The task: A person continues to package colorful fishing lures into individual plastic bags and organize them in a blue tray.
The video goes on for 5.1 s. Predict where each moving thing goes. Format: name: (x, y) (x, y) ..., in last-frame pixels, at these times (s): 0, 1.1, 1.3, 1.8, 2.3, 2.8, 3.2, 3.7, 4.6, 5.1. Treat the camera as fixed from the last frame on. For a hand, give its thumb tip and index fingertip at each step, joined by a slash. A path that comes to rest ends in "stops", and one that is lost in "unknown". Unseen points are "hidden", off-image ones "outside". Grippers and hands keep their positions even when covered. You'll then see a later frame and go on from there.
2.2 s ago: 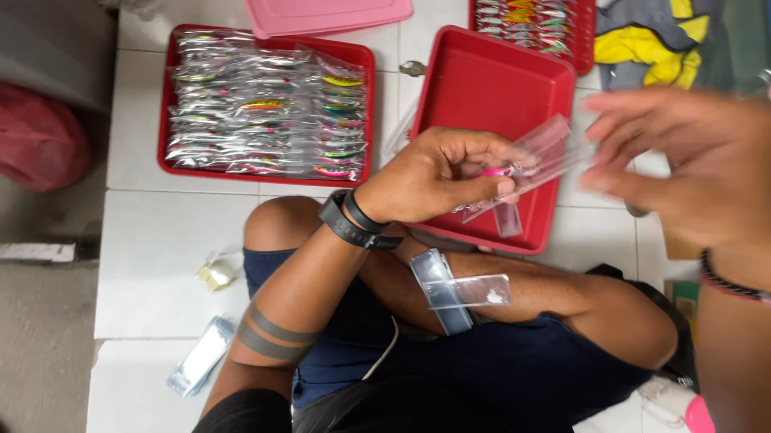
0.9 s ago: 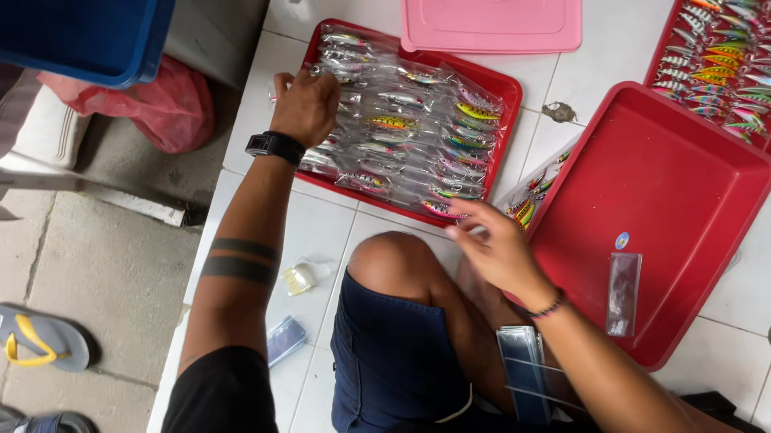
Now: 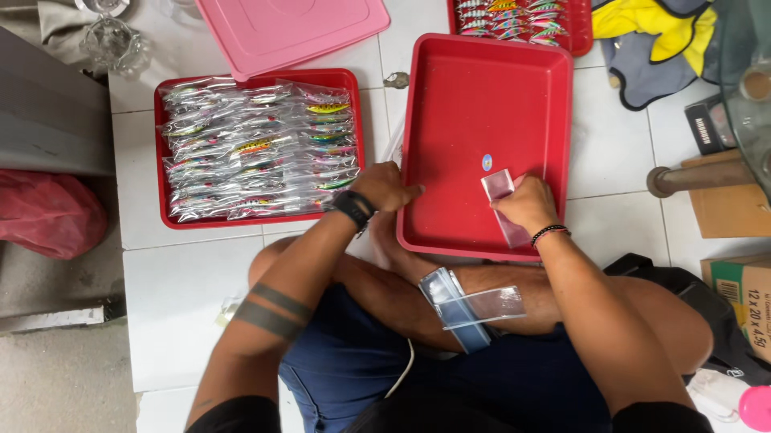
empty red tray: (485, 147) (447, 83) (368, 50) (232, 15) outside outside (247, 34) stops
clear plastic bag: (506, 207) (586, 170) (595, 178) (609, 174) (570, 179) (553, 176) (528, 181) (448, 296) (484, 312) (471, 330)
left hand: (420, 190)/(398, 192) (361, 135)/(351, 143) (313, 102)/(307, 117) (256, 63)/(250, 83) (280, 42)/(282, 65) (321, 42)/(315, 43) (376, 38)/(385, 40) (433, 275)/(419, 265) (479, 284)/(481, 273) (491, 379)/(482, 330)
right hand: (491, 206)/(512, 195) (587, 161)/(604, 132) (607, 173)/(615, 154) (620, 167)/(624, 160) (570, 165)/(575, 154) (551, 169)/(554, 156) (530, 173)/(541, 167) (451, 294)/(454, 275) (496, 311)/(491, 315) (467, 328)/(471, 335)

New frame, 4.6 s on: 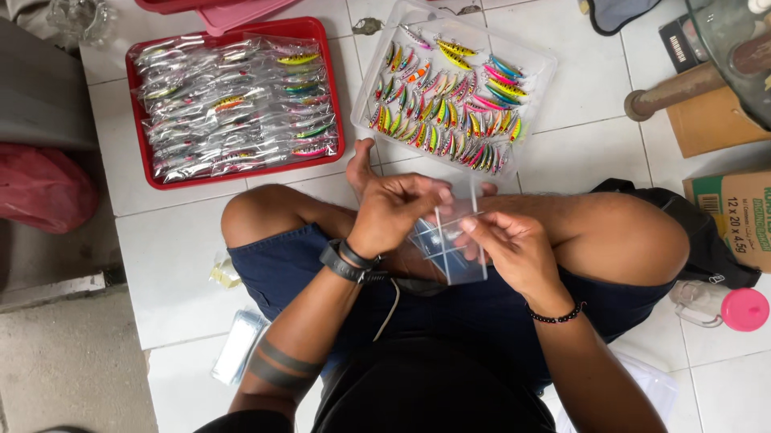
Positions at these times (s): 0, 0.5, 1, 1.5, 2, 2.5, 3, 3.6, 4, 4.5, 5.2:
clear plastic bag: (458, 229) (450, 251) (469, 253) (497, 181) (506, 154) (507, 158) (508, 159) (479, 203) (488, 213) (489, 204) (448, 132)
left hand: (447, 197)/(449, 187) (466, 287)/(455, 241) (448, 276)/(463, 236) (500, 209)/(495, 188) (489, 182)/(492, 185) (488, 200)/(492, 200) (489, 202)/(485, 198) (495, 219)/(491, 177) (515, 198)/(486, 204) (493, 177)/(494, 180) (495, 152)/(486, 161)
right hand: (467, 223)/(464, 229) (445, 251)/(451, 258) (487, 262)/(489, 270) (498, 216)/(493, 191) (496, 187)/(495, 185) (489, 213)/(497, 199) (487, 217)/(488, 204) (484, 212)/(486, 205) (502, 225)/(508, 213) (479, 200)/(509, 198) (456, 29)/(450, 24)

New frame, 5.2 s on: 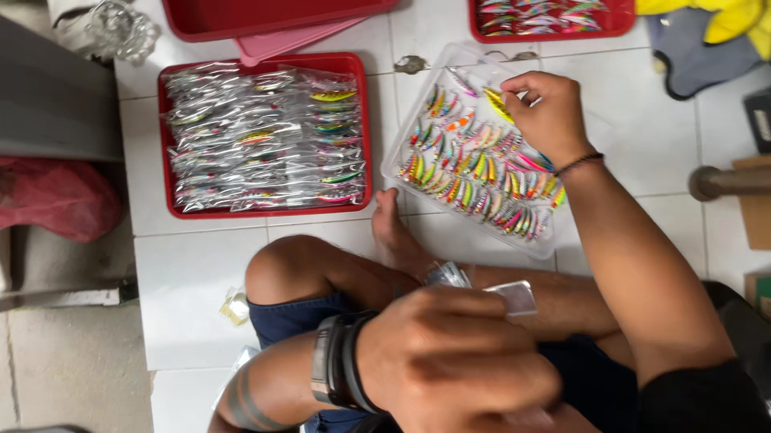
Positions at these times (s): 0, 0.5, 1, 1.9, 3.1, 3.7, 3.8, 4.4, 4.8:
clear plastic bag: (487, 285) (451, 224) (457, 268) (466, 341) (508, 357) (526, 358) (530, 359) (530, 374) (506, 391)
pink and white spotted lure: (461, 82) (461, 86) (498, 67) (597, 382) outside (541, 422) (540, 424) (586, 364) (536, 405)
left hand: (551, 425)/(534, 390) (466, 318)/(486, 326) (463, 416)/(516, 401) (489, 342)/(456, 329) (534, 365)/(503, 329) (557, 365)/(517, 329) (557, 365)/(522, 332) (511, 405)/(564, 344) (533, 401)/(520, 390)
right hand: (507, 94)/(502, 88) (472, 100)/(472, 94) (521, 68)/(514, 61) (721, 405)/(705, 324) (576, 409)/(571, 377) (643, 382)/(634, 339) (642, 381)/(628, 340) (649, 345)/(700, 353) (616, 370)/(626, 368)

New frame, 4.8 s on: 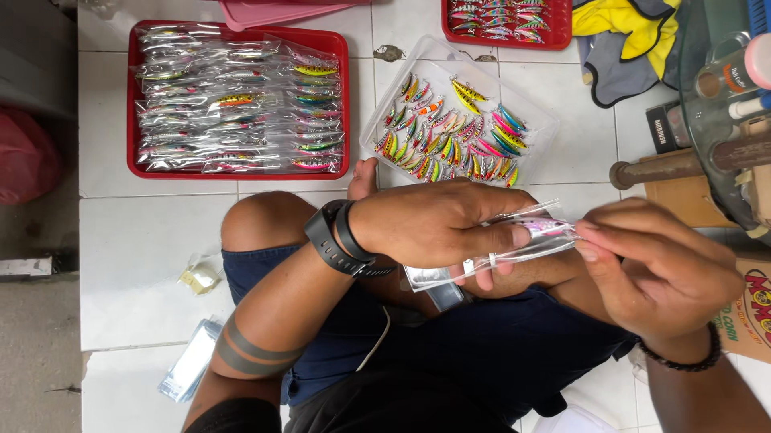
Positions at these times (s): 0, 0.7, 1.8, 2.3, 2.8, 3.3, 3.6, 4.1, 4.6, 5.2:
clear plastic bag: (500, 244) (495, 244) (483, 246) (524, 241) (568, 250) (477, 248) (450, 244) (423, 247) (419, 252) (474, 233)
pink and white spotted lure: (530, 227) (530, 222) (480, 243) (557, 230) (582, 239) (486, 247) (455, 236) (430, 238) (449, 233) (471, 227)
left hand: (524, 237)/(509, 248) (530, 241)/(533, 242) (474, 273)/(481, 241) (558, 244)/(545, 260) (590, 263)/(582, 264) (540, 251)/(528, 254) (560, 221)/(511, 262) (527, 237)/(489, 226) (523, 255)/(505, 215) (481, 277)/(475, 228)
right hand: (580, 232)/(586, 230) (581, 227)/(576, 218) (512, 272)/(505, 246) (588, 230)/(587, 212) (596, 223)/(602, 213) (544, 237)/(549, 228) (512, 250)/(502, 231) (459, 241)/(452, 231) (482, 255)/(467, 256) (487, 258)/(520, 197)

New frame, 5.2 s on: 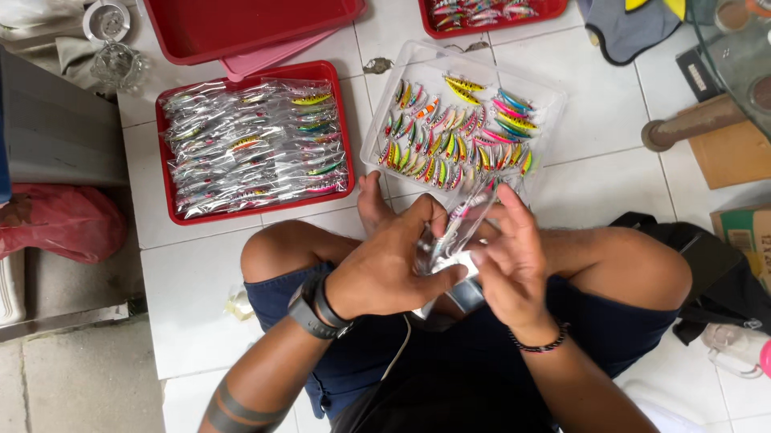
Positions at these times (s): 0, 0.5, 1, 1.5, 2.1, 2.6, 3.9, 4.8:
clear plastic bag: (455, 233) (434, 209) (415, 188) (419, 192) (476, 116) (363, 144) (164, 100) (293, 84)
pink and white spotted lure: (452, 229) (434, 207) (418, 188) (415, 186) (456, 115) (349, 149) (162, 99) (296, 84)
left hand: (460, 278)/(449, 230) (438, 231)/(447, 211) (436, 230)/(432, 144) (457, 186)/(455, 178) (295, 180)/(325, 146) (401, 177)/(444, 100) (184, 96)/(184, 96) (273, 91)/(276, 77)
right hand: (477, 256)/(503, 189) (477, 233)/(468, 215) (455, 226)/(450, 213) (474, 285)/(479, 222) (579, 127)/(563, 117) (435, 109)/(429, 121) (369, 177)/(359, 188) (402, 296)/(417, 287)

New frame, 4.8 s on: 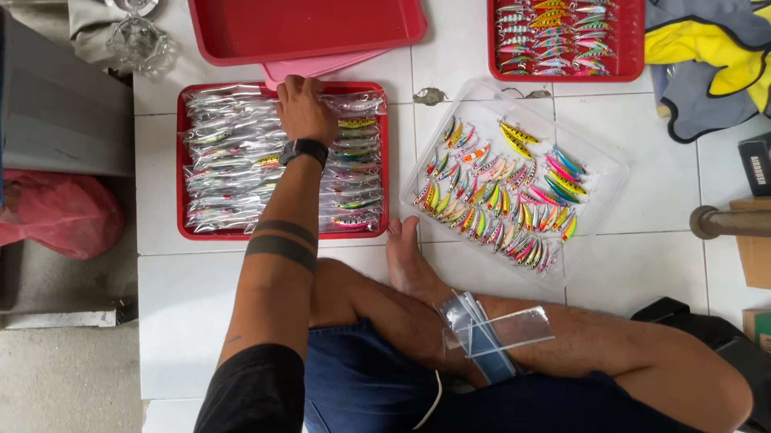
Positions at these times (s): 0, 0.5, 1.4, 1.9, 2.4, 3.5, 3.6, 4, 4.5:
clear plastic bag: (343, 103) (359, 109) stops
pink and white spotted lure: (347, 105) (362, 109) stops
clear plastic bag: (510, 331) (510, 331) (504, 334) (516, 341) (535, 339) (512, 373) (511, 368) (522, 366) (512, 375)
clear plastic bag: hidden hidden (503, 333) (516, 340) (534, 338) (513, 373) (512, 369) (523, 366) (515, 376)
left hand: (319, 105)/(325, 90) (364, 135)/(368, 112) (491, 423)/(487, 413) (481, 333)/(476, 319) (500, 307)/(499, 297) (513, 405)/(518, 395) (514, 405)/(508, 385) (511, 412)/(517, 392) (510, 398)/(507, 395)

